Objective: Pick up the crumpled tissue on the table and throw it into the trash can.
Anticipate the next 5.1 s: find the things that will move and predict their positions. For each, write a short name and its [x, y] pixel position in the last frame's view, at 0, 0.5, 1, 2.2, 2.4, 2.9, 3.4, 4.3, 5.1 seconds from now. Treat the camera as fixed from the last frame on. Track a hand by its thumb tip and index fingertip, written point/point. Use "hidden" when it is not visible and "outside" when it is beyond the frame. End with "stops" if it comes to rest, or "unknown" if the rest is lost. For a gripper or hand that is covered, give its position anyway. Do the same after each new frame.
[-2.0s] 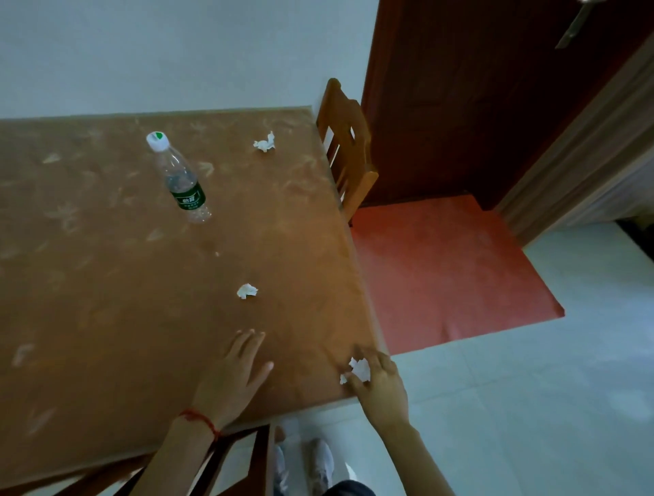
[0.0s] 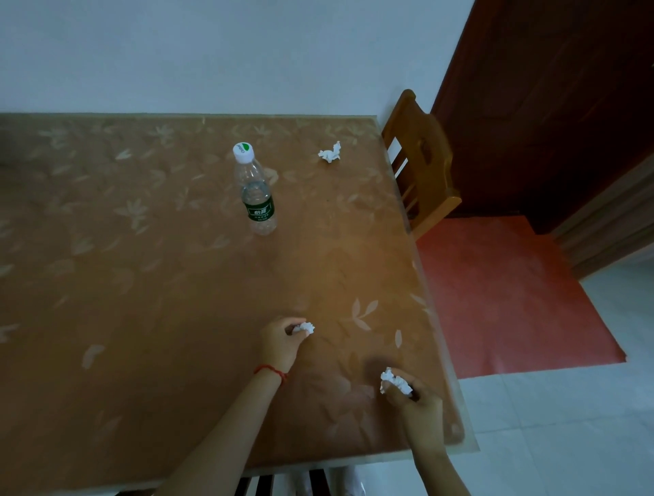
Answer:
larger crumpled white tissue: [395, 382] [354, 357] [319, 360] outside hidden hidden hidden hidden hidden
small crumpled white tissue: [305, 328] [266, 364] [200, 423] hidden hidden hidden hidden hidden hidden
right hand: [381, 383]/[384, 371] [340, 360]/[340, 349] [304, 368]/[298, 358] unknown

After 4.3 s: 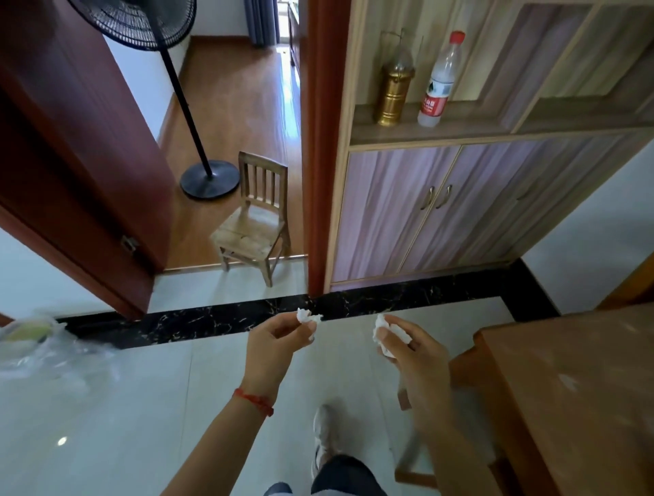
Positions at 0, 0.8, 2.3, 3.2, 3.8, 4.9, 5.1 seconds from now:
larger crumpled white tissue: [390, 335] [427, 207] [619, 212] outside outside outside outside
small crumpled white tissue: [309, 318] [382, 180] [587, 177] outside outside outside outside
left hand: [314, 323]/[315, 317] [385, 182]/[386, 180] [587, 185]/[597, 176] outside outside outside outside
right hand: [377, 328]/[377, 318] [419, 192]/[423, 181] [621, 197]/[625, 193] outside outside outside outside

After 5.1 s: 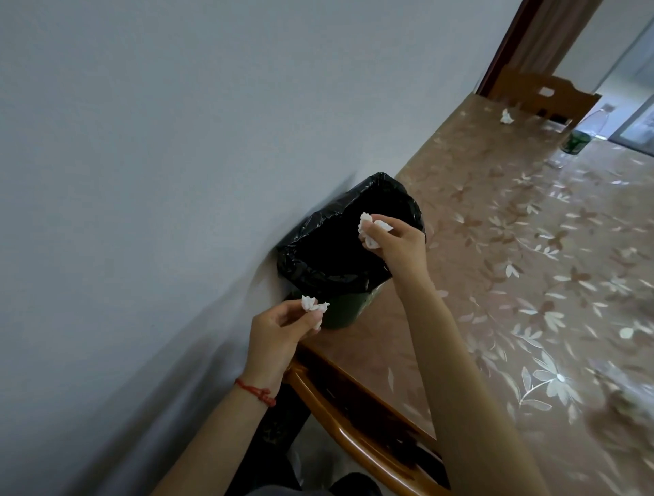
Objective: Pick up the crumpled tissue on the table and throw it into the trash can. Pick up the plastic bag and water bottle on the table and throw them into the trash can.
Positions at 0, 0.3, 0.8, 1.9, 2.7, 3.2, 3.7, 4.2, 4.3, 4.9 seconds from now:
larger crumpled white tissue: [373, 231] [344, 268] hidden hidden hidden hidden hidden hidden hidden hidden
small crumpled white tissue: [315, 306] [315, 301] [339, 268] hidden hidden hidden hidden hidden hidden hidden
left hand: [322, 310]/[320, 300] [321, 305]/[318, 295] [344, 273]/[346, 266] [380, 349]/[361, 331] [523, 454]/[502, 418] outside outside outside outside outside
right hand: [365, 221]/[367, 216] [365, 238]/[379, 216] [378, 345]/[382, 319] [417, 376]/[430, 351] outside outside outside outside outside unknown

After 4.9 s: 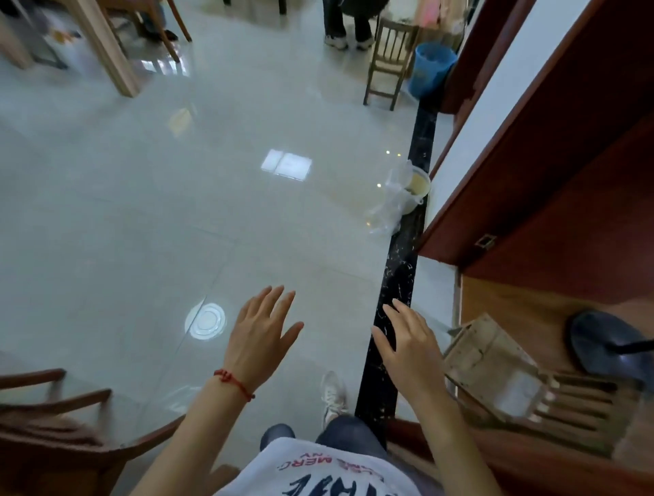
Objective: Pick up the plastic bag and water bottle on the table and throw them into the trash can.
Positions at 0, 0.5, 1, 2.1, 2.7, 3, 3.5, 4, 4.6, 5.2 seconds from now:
left hand: [303, 310]/[287, 306] [267, 221]/[253, 235] [133, 181]/[129, 203] outside outside outside outside outside outside outside
right hand: [375, 326]/[385, 313] [338, 222]/[344, 214] [201, 162]/[208, 157] outside outside outside outside outside outside outside

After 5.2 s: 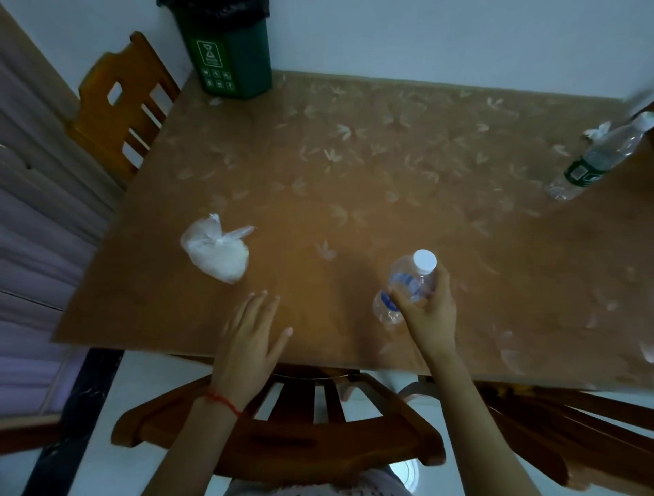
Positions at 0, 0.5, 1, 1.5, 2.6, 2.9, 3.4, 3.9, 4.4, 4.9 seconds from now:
clear water bottle with blue label: [403, 290] [361, 294] [323, 291] [297, 303] [271, 306] [223, 298] [82, 358] outside outside outside
knotted white plastic bag: [217, 251] [217, 251] [217, 251] [215, 247] [163, 258] [85, 286] outside outside outside outside
left hand: [289, 325]/[275, 304] [270, 316]/[254, 297] [214, 305]/[202, 296] [222, 260]/[219, 260] [161, 277]/[153, 276] [88, 309]/[74, 307] outside outside outside outside
right hand: [386, 287]/[424, 258] [362, 272]/[374, 257] [316, 267]/[332, 257] [269, 270]/[302, 266] [252, 277]/[264, 266] [195, 274]/[203, 258] [1, 351]/[20, 327] outside outside outside

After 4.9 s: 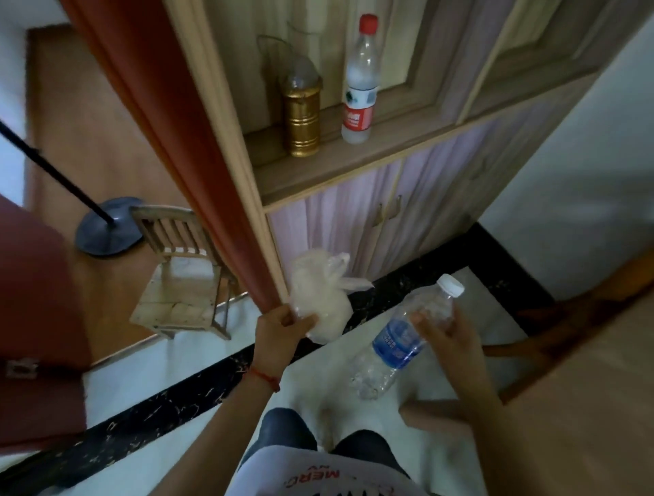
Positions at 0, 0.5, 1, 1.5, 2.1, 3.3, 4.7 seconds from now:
clear water bottle with blue label: [405, 336] [466, 315] [502, 285] [597, 232] outside outside outside
knotted white plastic bag: [321, 294] [409, 239] [460, 214] [544, 175] [617, 125] outside outside
left hand: [315, 316]/[305, 320] [394, 256]/[386, 258] [440, 230]/[436, 226] [523, 191]/[521, 187] [594, 140]/[595, 135] outside outside
right hand: [414, 315]/[421, 303] [491, 303]/[512, 301] [531, 274]/[547, 281] [624, 219]/[637, 225] outside outside outside

